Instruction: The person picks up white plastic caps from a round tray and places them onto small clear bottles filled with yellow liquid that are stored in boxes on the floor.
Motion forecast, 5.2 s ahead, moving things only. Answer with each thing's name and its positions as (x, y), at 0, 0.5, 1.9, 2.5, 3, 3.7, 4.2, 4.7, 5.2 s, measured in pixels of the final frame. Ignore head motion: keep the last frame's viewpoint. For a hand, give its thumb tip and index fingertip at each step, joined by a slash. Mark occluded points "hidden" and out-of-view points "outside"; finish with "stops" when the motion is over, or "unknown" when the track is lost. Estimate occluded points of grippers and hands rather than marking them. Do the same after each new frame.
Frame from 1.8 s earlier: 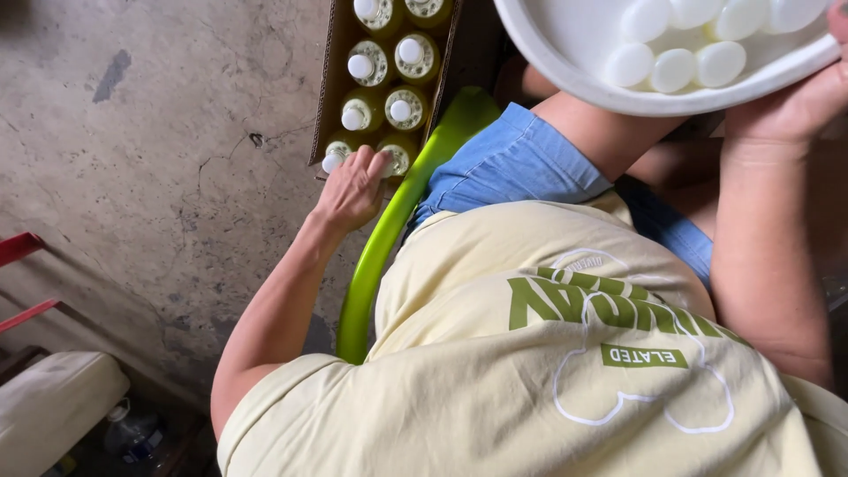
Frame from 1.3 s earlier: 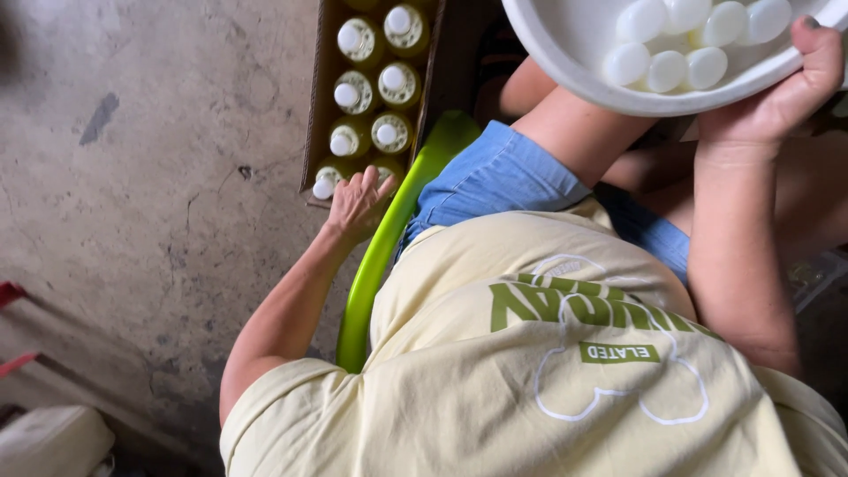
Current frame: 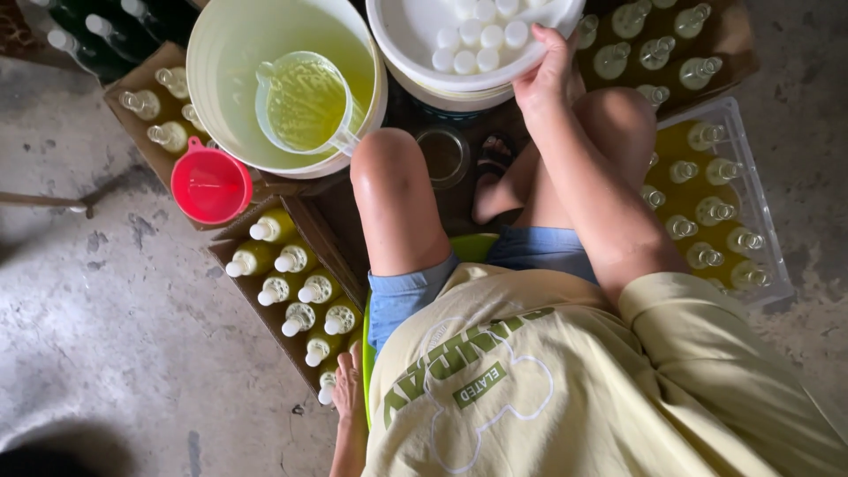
round white tray: (470, 29) (464, 21) outside stops
white plastic cap: hidden hidden (702, 89) (626, 179) (609, 173) stops
white plastic cap: hidden hidden hidden hidden hidden (551, 18) (611, 98) (655, 155) (651, 154)
left hand: (363, 381)/(355, 340) (349, 372)/(345, 336) (407, 228)/(426, 211) (405, 211)/(424, 197) (406, 210)/(427, 197) (405, 212)/(422, 198) stops
right hand: (536, 28)/(559, 11) (546, 26)/(549, 30) (704, 118)/(699, 95) (622, 189)/(629, 171) (611, 186)/(619, 173) (544, 56)/(539, 32) unknown

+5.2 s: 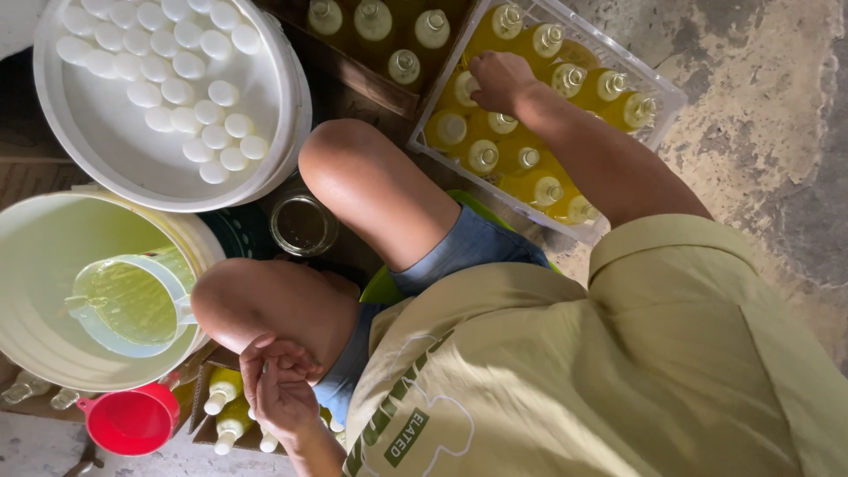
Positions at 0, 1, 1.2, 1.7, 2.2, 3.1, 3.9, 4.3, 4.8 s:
white plastic cap: hidden hidden (223, 85) (493, 151) (490, 157) hidden (486, 158) stops
white plastic cap: hidden hidden hidden hidden hidden (260, 104) (460, 112) (524, 115) (505, 117)
right hand: (471, 93)/(479, 79) (255, 90)/(218, 98) (247, 81)/(222, 78) (495, 159)/(487, 136) (491, 170)/(491, 148) (279, 108)/(260, 95) unknown

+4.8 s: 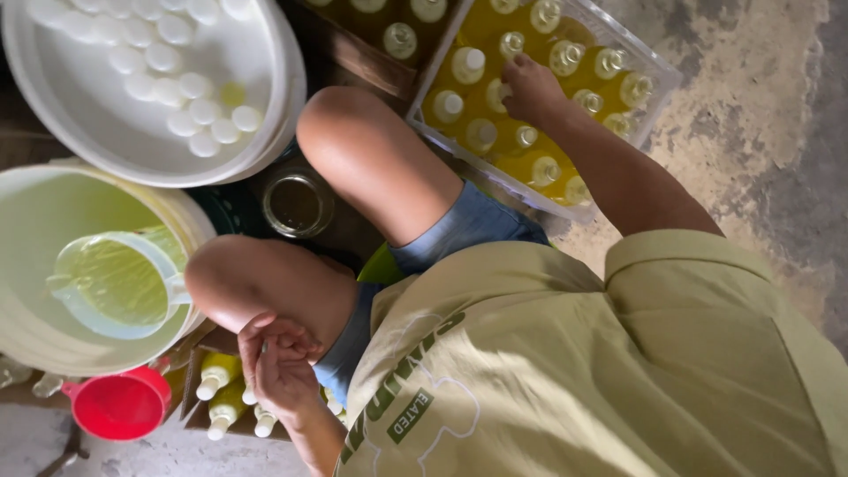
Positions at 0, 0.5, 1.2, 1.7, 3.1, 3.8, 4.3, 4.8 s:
white plastic cap: hidden hidden (237, 120) (210, 75) (529, 132) stops
right hand: (506, 98)/(506, 78) (493, 83)/(516, 78) (257, 120)/(229, 93) (234, 79)/(200, 63) (524, 139)/(530, 124) (521, 137)/(532, 121) (512, 149)/(525, 114) (218, 83)/(191, 76)

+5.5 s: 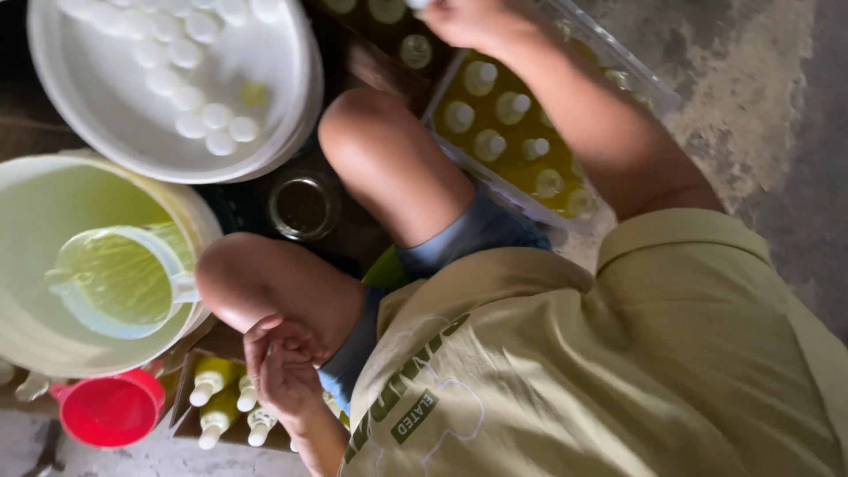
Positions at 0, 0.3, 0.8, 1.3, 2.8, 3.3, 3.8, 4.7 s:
white plastic cap: (494, 89) (567, 88) (560, 109) (553, 109) (561, 110) stops

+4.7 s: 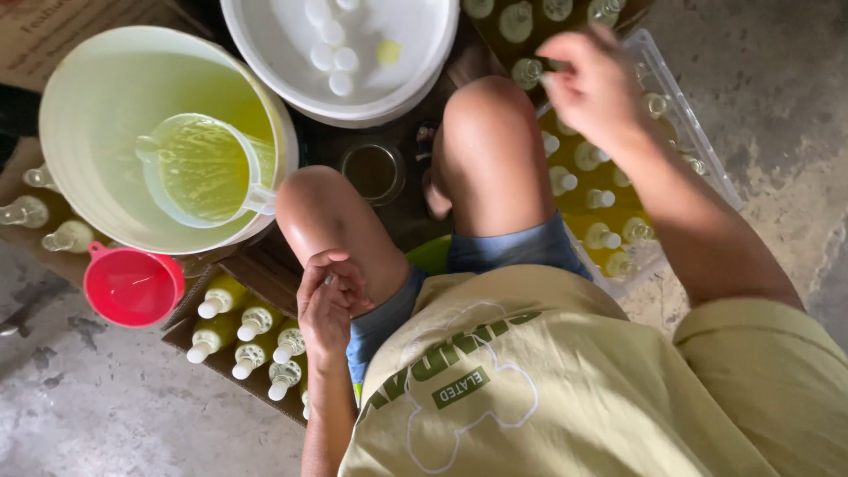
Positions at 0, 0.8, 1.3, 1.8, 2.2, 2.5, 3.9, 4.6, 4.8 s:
white plastic cap: hidden (354, 70) (690, 150) (657, 232) (648, 235) (649, 234) hidden hidden hidden
left hand: (333, 279)/(346, 256) (331, 283)/(342, 257) (326, 273)/(341, 250) (330, 273)/(344, 250) (332, 278)/(341, 255) (336, 278)/(344, 256) (315, 324)/(324, 303) (241, 317)/(249, 285) (206, 243)/(206, 215)
right hand: (557, 77)/(548, 58) (368, 74)/(348, 62) (692, 142)/(705, 160) (647, 238)/(657, 230) (639, 240)/(647, 226) (641, 234)/(650, 231) (348, 102)/(332, 95) (350, 96)/(335, 87) (351, 95)/(336, 84)

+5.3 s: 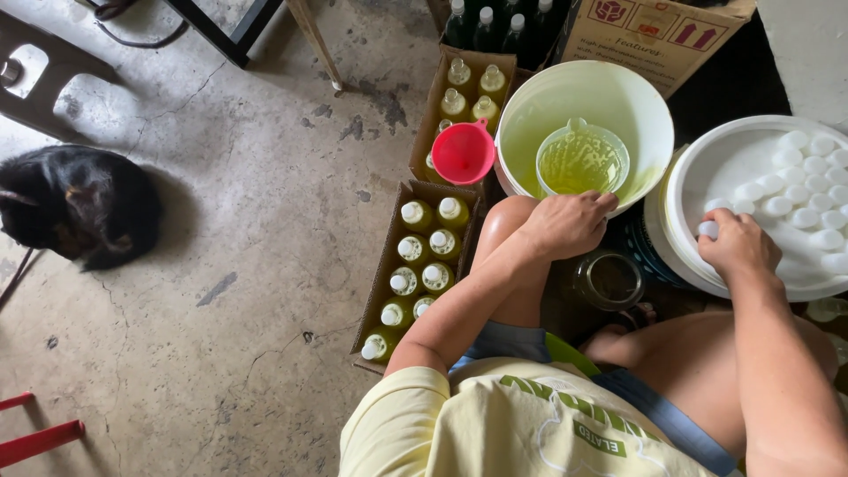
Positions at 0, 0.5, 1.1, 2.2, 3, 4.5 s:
white plastic cap: (708, 229) (709, 229) outside outside outside outside
left hand: (600, 215)/(610, 205) (589, 217)/(595, 205) (556, 226)/(575, 220) (515, 171)/(531, 172) (526, 183)/(533, 182) (543, 180)/(552, 174)
right hand: (709, 234)/(706, 221) (708, 234)/(708, 220) outside outside outside outside

